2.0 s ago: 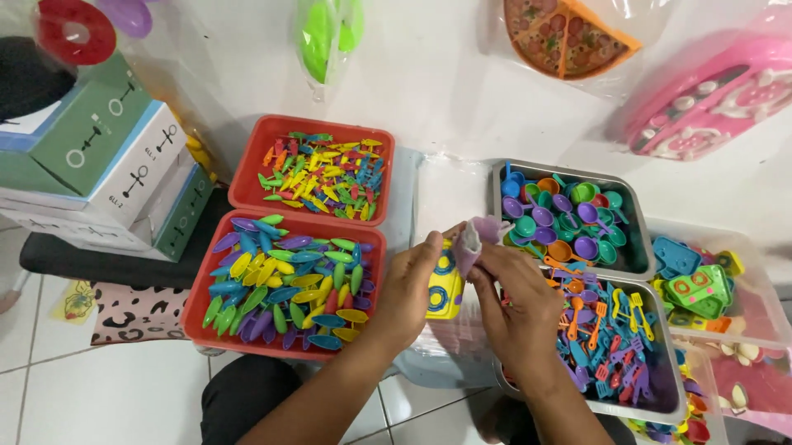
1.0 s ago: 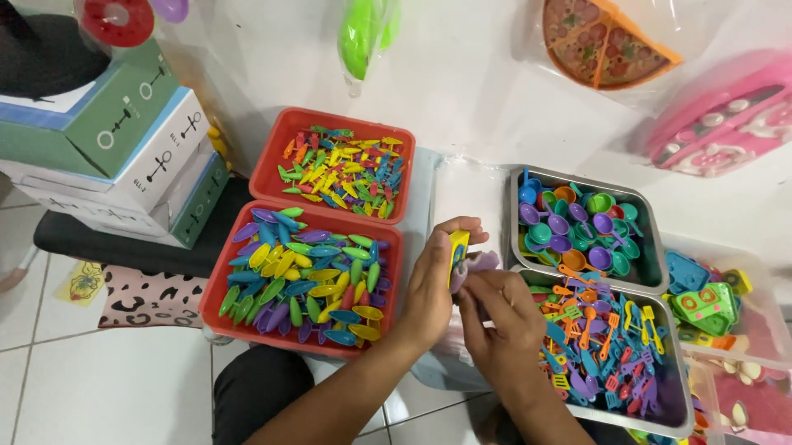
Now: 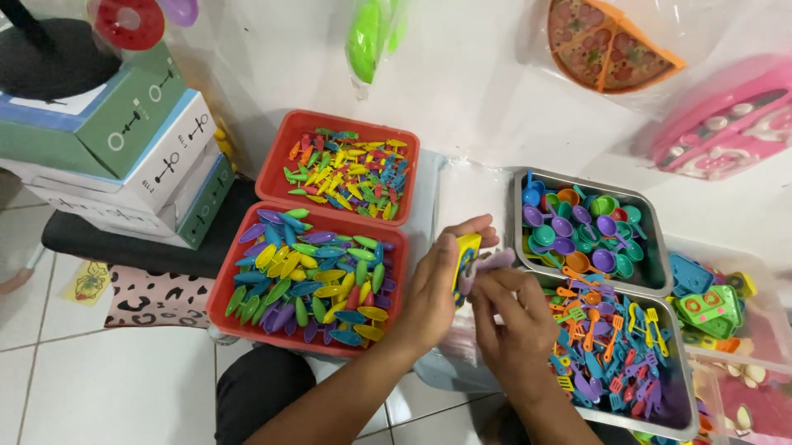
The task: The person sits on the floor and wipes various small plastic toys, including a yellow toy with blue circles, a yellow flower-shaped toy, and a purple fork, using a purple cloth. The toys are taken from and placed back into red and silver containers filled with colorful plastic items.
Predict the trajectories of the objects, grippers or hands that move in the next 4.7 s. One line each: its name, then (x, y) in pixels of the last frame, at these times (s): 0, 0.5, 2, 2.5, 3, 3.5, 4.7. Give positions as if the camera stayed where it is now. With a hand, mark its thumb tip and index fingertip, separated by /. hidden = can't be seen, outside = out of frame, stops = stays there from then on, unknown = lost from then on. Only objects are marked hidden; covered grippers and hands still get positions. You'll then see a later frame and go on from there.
yellow toy stove with blue circles: (465, 266) hidden (442, 266) (448, 257) (467, 278) (455, 279) (483, 265)
purple cloth: (488, 265) (501, 260) (518, 261) (444, 301) (466, 293) (479, 297) (491, 324)
left hand: (445, 239)/(487, 218) (468, 251)/(493, 240) (430, 213)/(451, 207) (421, 219)/(473, 233) (445, 237)/(492, 255) (429, 226)/(483, 242) (473, 267)/(513, 246)
right hand: (477, 289)/(477, 278) (485, 286)/(487, 271) (513, 259)/(509, 255) (450, 327)/(439, 292) (470, 314)/(462, 283) (477, 312)/(475, 282) (488, 304)/(472, 293)

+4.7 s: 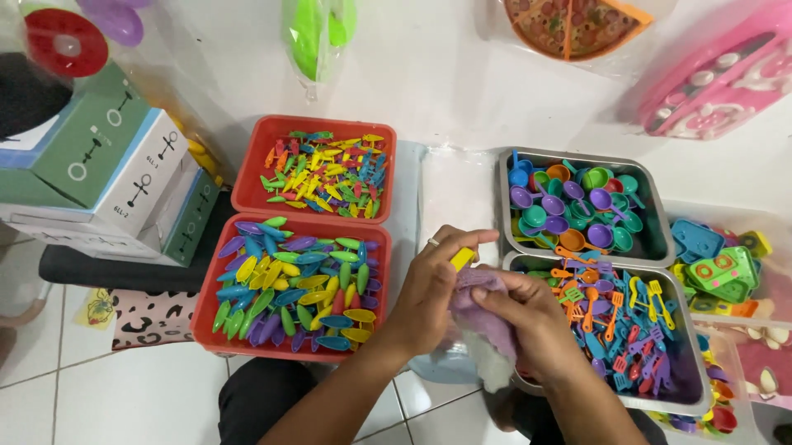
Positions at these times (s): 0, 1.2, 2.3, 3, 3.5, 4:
yellow toy stove with blue circles: (460, 261) (448, 278) (433, 257) (439, 253) (445, 265) (430, 257)
purple cloth: (484, 316) (468, 284) (467, 312) (444, 296) (453, 284) (436, 311)
left hand: (445, 265)/(495, 236) (429, 235)/(475, 226) (407, 233)/(456, 218) (413, 235)/(462, 223) (415, 224)/(474, 226) (397, 218)/(459, 214)
right hand: (479, 296)/(463, 286) (463, 292)/(457, 265) (460, 303)/(441, 294) (439, 316)/(431, 278) (447, 296)/(445, 271) (439, 322)/(426, 290)

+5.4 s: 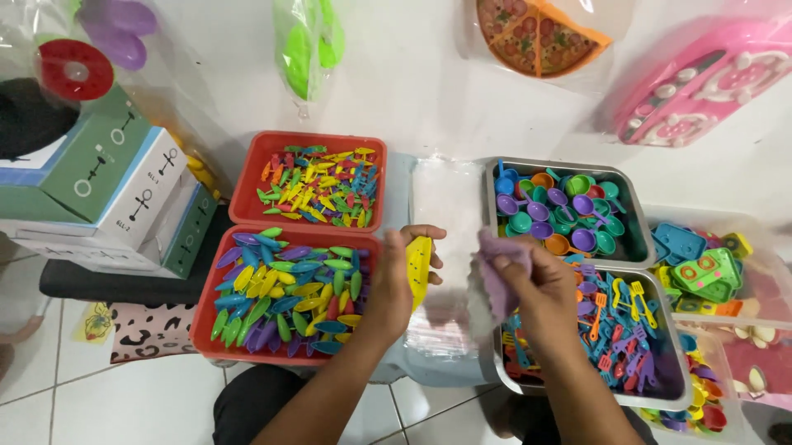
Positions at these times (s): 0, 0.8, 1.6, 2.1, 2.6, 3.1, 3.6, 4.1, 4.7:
yellow toy stove with blue circles: (418, 268) (443, 298) stops
purple cloth: (497, 277) (496, 283) (467, 274) (421, 261) (379, 250) (429, 260) (415, 252) (446, 268) (434, 258)
small yellow toy pot: hidden hidden hidden hidden hidden (484, 243) (451, 242) (473, 248) (465, 251)
left hand: (382, 232)/(443, 231) (470, 288)/(469, 272) (411, 272)/(417, 244) unknown
right hand: (500, 263)/(488, 248) (514, 284)/(504, 257) (543, 281)/(529, 258) (713, 328)/(719, 337) (672, 324)/(679, 326) (487, 270)/(493, 225) (441, 262)/(459, 221) (471, 267)/(466, 233) (461, 273)/(464, 231)

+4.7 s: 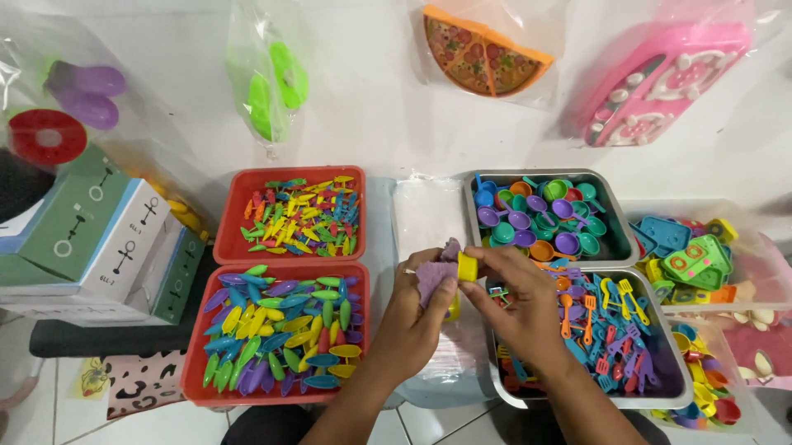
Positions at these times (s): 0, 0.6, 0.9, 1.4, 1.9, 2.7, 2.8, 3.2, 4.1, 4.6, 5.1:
purple cloth: (437, 274) (428, 272) (445, 268) (444, 257) (444, 273) (450, 272) (453, 281) (458, 276) (428, 307) (433, 308) (433, 304)
small yellow toy pot: (467, 267) (470, 272) (474, 252) (453, 278) (470, 271) (455, 281) (475, 256) (485, 250) (450, 302) (449, 297) (459, 289)
left hand: (446, 282)/(445, 253) (406, 267)/(420, 288) (428, 282)/(442, 309) (423, 273)/(437, 295) (421, 276)/(443, 293) (397, 272)/(457, 260) (409, 275)/(463, 262) (405, 279)/(463, 264) (450, 296)/(453, 268) (427, 282)/(453, 280) (449, 310)/(448, 269)
right hand: (463, 289)/(464, 247) (460, 291)/(471, 256) (463, 277)/(471, 236) (451, 294)/(456, 256) (467, 295)/(469, 245) (448, 301)/(461, 258) (457, 283)/(474, 244) (476, 274)/(482, 225) (444, 319)/(442, 285) (446, 330)/(443, 270) (445, 311)/(464, 269)

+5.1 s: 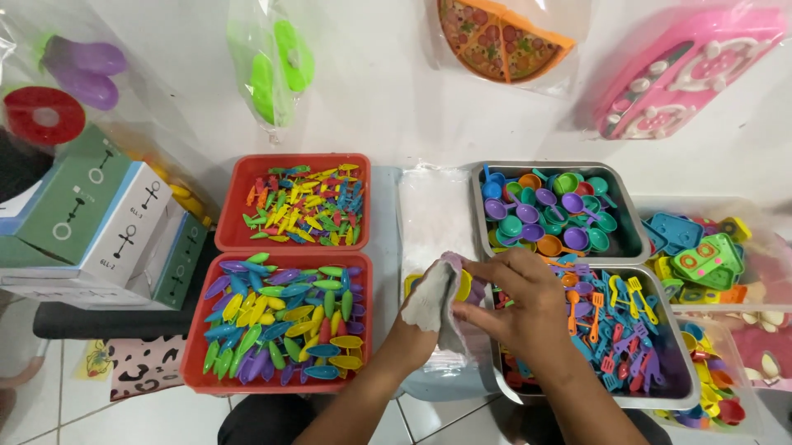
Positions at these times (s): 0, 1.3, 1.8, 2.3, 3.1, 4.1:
purple cloth: (436, 299) (465, 273) (458, 281) (457, 279) (449, 273) (448, 280)
small yellow toy pot: (463, 286) (476, 259) (474, 267) (470, 266) (482, 265) (480, 300)
left hand: (452, 305)/(451, 264) (462, 297)/(473, 263) (445, 293)/(464, 248) (435, 292)/(460, 253) (425, 276)/(442, 251) (436, 274)/(439, 257)
right hand: (448, 307)/(469, 265) (471, 280)/(479, 250) (468, 289)/(475, 253) (461, 288)/(473, 250) (480, 286)/(480, 257) (490, 311)/(474, 280)

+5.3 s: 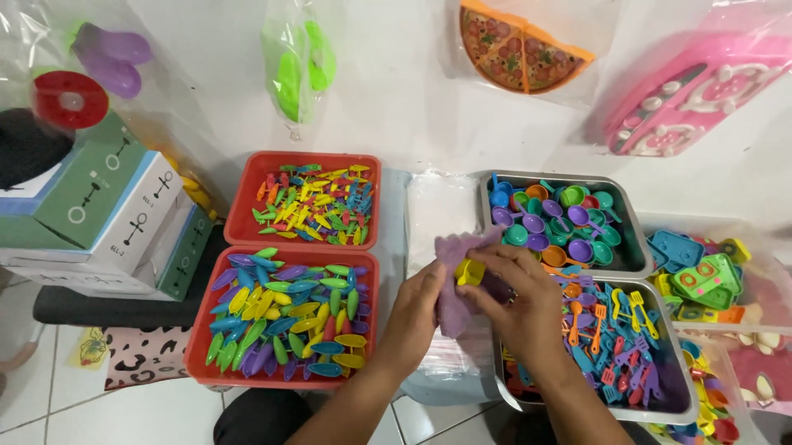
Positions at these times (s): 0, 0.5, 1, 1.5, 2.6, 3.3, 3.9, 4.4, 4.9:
purple cloth: (460, 279) (461, 286) (462, 305) (461, 298) (456, 291) (463, 292) (464, 294) (459, 283) (445, 273)
small yellow toy pot: (469, 272) (483, 265) (478, 282) (468, 293) (465, 288) (476, 284) (486, 275) (478, 275) (483, 271)
left hand: (431, 267)/(452, 291) (432, 274)/(465, 280) (451, 278)/(469, 267) (446, 284)/(463, 280) (447, 303)/(443, 265) (439, 276)/(468, 266) (456, 279)/(477, 264) (433, 272)/(468, 250) (419, 273)/(438, 265)
right hand: (461, 294)/(471, 255) (470, 289)/(498, 246) (468, 307)/(486, 263) (460, 319)/(474, 272) (456, 310)/(471, 272) (469, 305)/(478, 266) (474, 296)/(484, 255) (468, 299)/(471, 259) (475, 292)/(483, 254)

